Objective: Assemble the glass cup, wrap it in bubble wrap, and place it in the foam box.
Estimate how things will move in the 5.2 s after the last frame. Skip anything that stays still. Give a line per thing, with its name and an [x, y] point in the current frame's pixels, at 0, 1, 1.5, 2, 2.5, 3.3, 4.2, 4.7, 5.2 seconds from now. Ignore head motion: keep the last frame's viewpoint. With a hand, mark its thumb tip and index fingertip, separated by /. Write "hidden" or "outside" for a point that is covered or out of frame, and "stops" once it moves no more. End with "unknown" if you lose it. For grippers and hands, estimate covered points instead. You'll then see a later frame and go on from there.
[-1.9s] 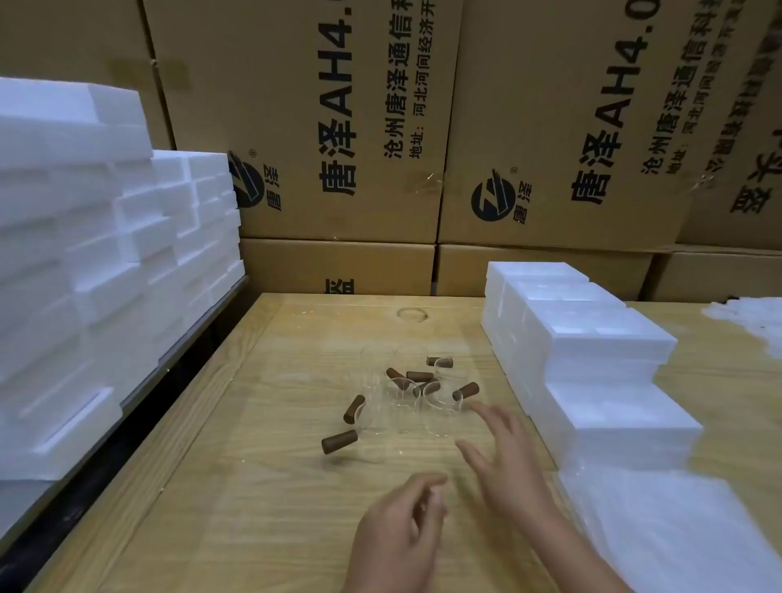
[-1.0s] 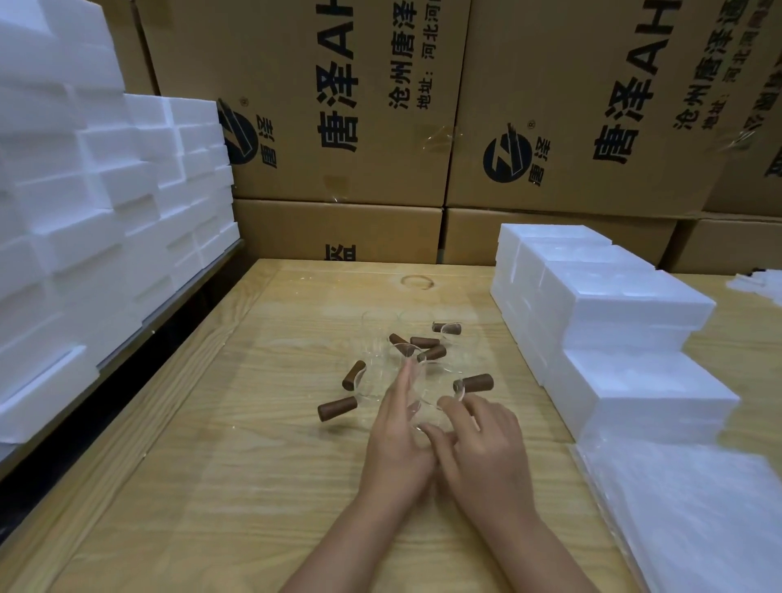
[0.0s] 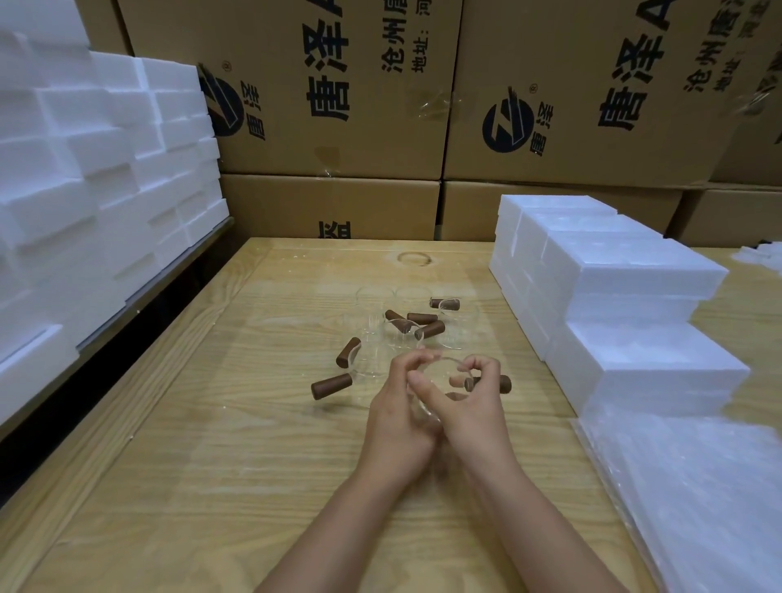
glass cup with wooden handle: [442, 385] [441, 390] [441, 383] [429, 373] [433, 371] [439, 376] [427, 371] [434, 375] [439, 376]
left hand: [440, 407]/[435, 353] [456, 410]/[436, 354] [453, 399]/[431, 354] [457, 411]/[418, 351] [472, 417]/[409, 320] [468, 407]/[428, 352] [454, 397]/[416, 345] [460, 403]/[422, 351] [448, 408]/[425, 358]
right hand: [404, 378]/[456, 365] [460, 357]/[461, 380] [407, 402]/[456, 366] [459, 376]/[474, 347] [481, 360]/[479, 362] [466, 347]/[467, 361] [415, 405]/[439, 360] [458, 350]/[452, 374] [400, 374]/[454, 358]

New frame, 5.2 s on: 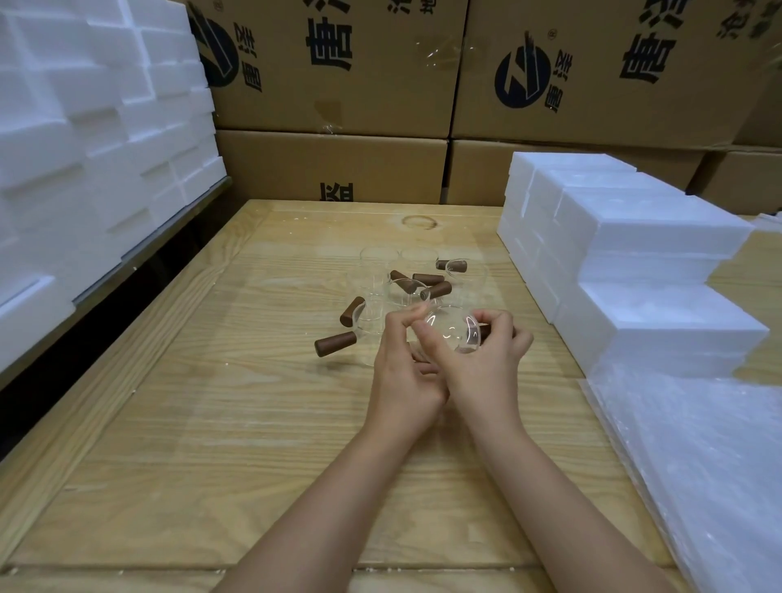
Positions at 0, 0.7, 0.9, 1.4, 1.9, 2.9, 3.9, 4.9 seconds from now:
glass cup with wooden handle: [447, 333] [439, 334] [438, 335] [436, 330] [441, 319] [440, 302] [456, 299] [472, 295]
left hand: [456, 366]/[433, 313] [461, 364]/[431, 309] [457, 366]/[431, 311] [473, 363]/[425, 309] [419, 302]/[430, 296] [415, 315]/[435, 302] [450, 319]/[434, 291] [457, 322]/[445, 303]
right hand: [407, 329]/[464, 314] [456, 307]/[465, 325] [464, 308]/[466, 328] [491, 305]/[490, 313] [488, 312]/[494, 298] [455, 315]/[447, 306] [475, 311]/[476, 294] [502, 301]/[466, 301]

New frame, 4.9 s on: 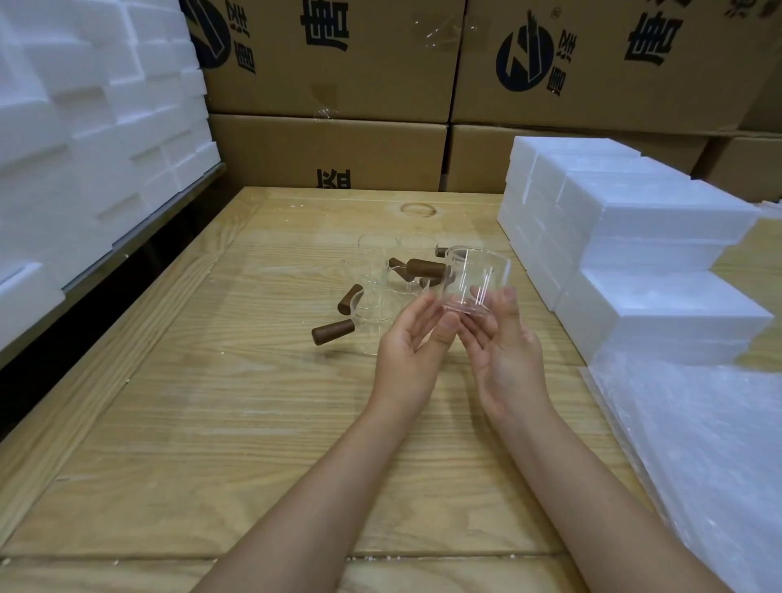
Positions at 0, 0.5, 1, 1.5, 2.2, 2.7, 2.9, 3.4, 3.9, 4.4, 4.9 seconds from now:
glass cup with wooden handle: [473, 281] [463, 290] [468, 292] [456, 292] [441, 303] [438, 310] [443, 318] [454, 318] [457, 315] [450, 323] [442, 315]
left hand: [458, 309]/[444, 290] [459, 326]/[442, 304] [457, 310]/[446, 291] [459, 321]/[448, 297] [430, 292]/[453, 290] [443, 308]/[432, 291] [460, 316]/[438, 292] [474, 350]/[433, 298] [448, 306]/[456, 300] [435, 302]/[455, 304] [437, 307]/[442, 290]
right hand: [503, 287]/[466, 288] [485, 283]/[490, 275] [480, 288]/[467, 286] [491, 282]/[480, 273] [465, 293]/[429, 301] [515, 288]/[492, 280] [494, 300]/[500, 307] [518, 296]/[502, 315] [471, 299]/[494, 299] [468, 304]/[463, 302] [517, 281]/[472, 297]

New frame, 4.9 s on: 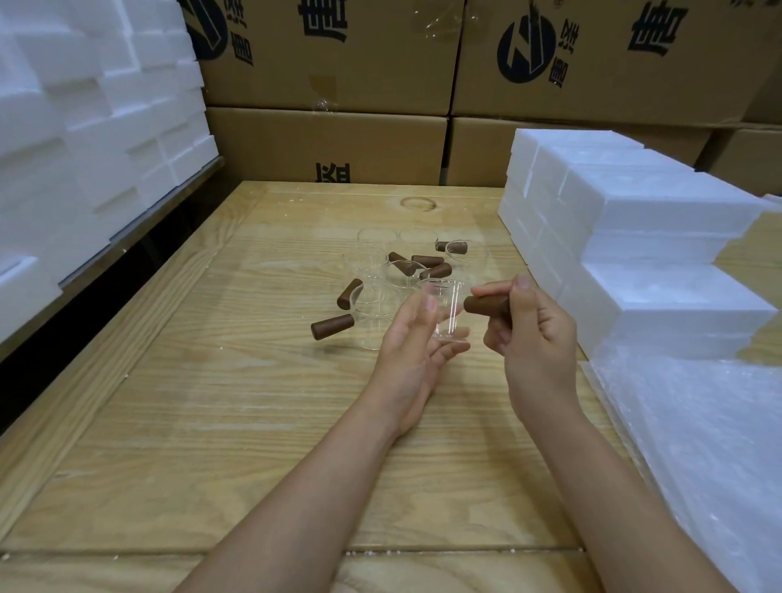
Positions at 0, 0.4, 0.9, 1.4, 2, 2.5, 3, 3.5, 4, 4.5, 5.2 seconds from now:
glass cup with wooden handle: [442, 309] [441, 310] [447, 310] [444, 312] [449, 309] [445, 337] [442, 338] [434, 335] hidden hidden [433, 336]
bubble wrap bag: [703, 443] [703, 443] [703, 443] [703, 443] [703, 443] [703, 443] [703, 443] [685, 441] hidden hidden [488, 305]
left hand: [437, 301]/[442, 284] [451, 313]/[443, 292] [479, 341]/[434, 283] [465, 346]/[425, 290] [471, 348]/[429, 294] [478, 359]/[422, 313] [468, 358]/[415, 316] [459, 360]/[411, 305] unknown
right hand: [519, 274]/[473, 291] [493, 284]/[494, 289] [511, 293]/[483, 307] [509, 305]/[490, 307] [517, 300]/[496, 306] [499, 310]/[482, 327] [494, 313]/[490, 308] [666, 400]/[694, 427] unknown

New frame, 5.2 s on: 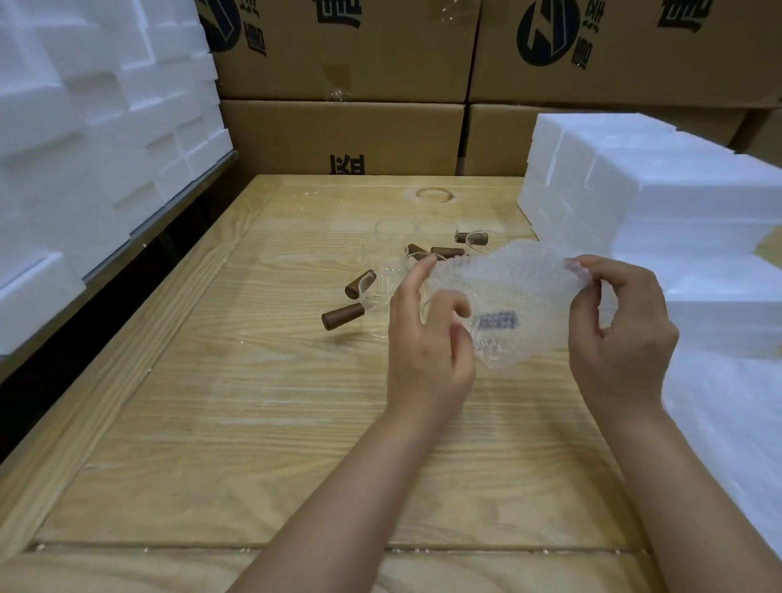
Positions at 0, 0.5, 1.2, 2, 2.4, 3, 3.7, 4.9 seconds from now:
glass cup with wooden handle: [455, 328] [455, 328] [458, 340] [515, 290] [519, 281] [547, 287] [554, 284] [483, 291]
bubble wrap bag: [519, 297] [532, 293] [501, 274] [510, 281] [534, 285] [549, 282] [558, 287] [531, 263]
left hand: [450, 320]/[459, 305] [451, 265]/[463, 235] [437, 262]/[437, 225] [443, 282]/[451, 226] [484, 291]/[508, 239] [493, 274]/[420, 214] [483, 285]/[450, 241] [500, 269]/[477, 260]
right hand: [593, 279]/[582, 263] [605, 282]/[602, 265] [501, 322]/[496, 323] [592, 281]/[595, 270] [592, 280]/[595, 265] [630, 267]/[621, 261] [629, 267]/[612, 264] [682, 255]/[623, 237]

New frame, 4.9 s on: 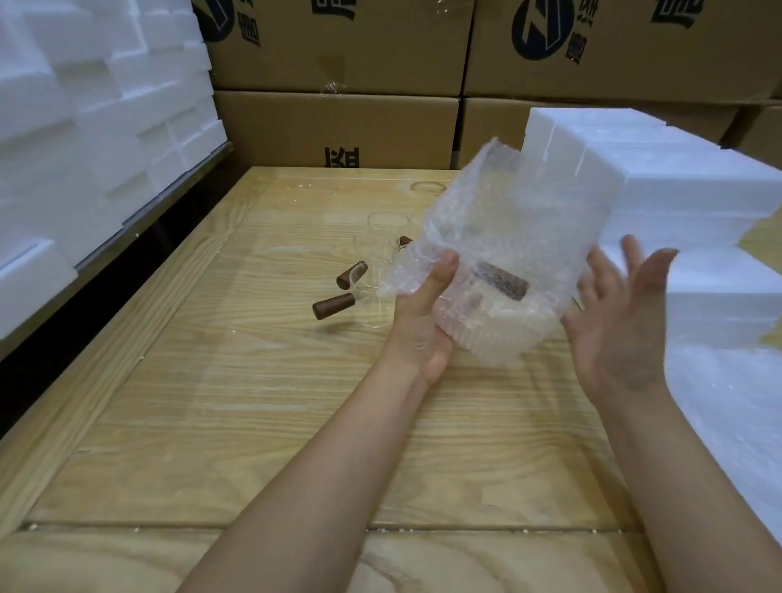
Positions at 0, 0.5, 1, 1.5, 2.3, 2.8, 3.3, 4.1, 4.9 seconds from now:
glass cup with wooden handle: [467, 279] [479, 275] [480, 318] [471, 324] [505, 329] [487, 330] [500, 321] [475, 310] [475, 306]
bubble wrap bag: [513, 251] [513, 249] [514, 294] [508, 288] [521, 303] [492, 326] [503, 318] [477, 308] [483, 305]
left hand: [483, 257]/[466, 252] [492, 275]/[473, 268] [461, 273]/[476, 282] [438, 243]/[443, 281] [529, 298]/[501, 261] [480, 307]/[487, 279] [503, 310]/[507, 281] [459, 317]/[477, 265] [500, 322]/[458, 270]
right hand: [658, 244]/[609, 228] [515, 245]/[524, 234] [511, 287]/[521, 284] [526, 260]/[517, 278] [500, 303]/[501, 317] [470, 308]/[454, 294] [505, 301]/[494, 277] [471, 299]/[468, 305] [513, 282]/[503, 285]

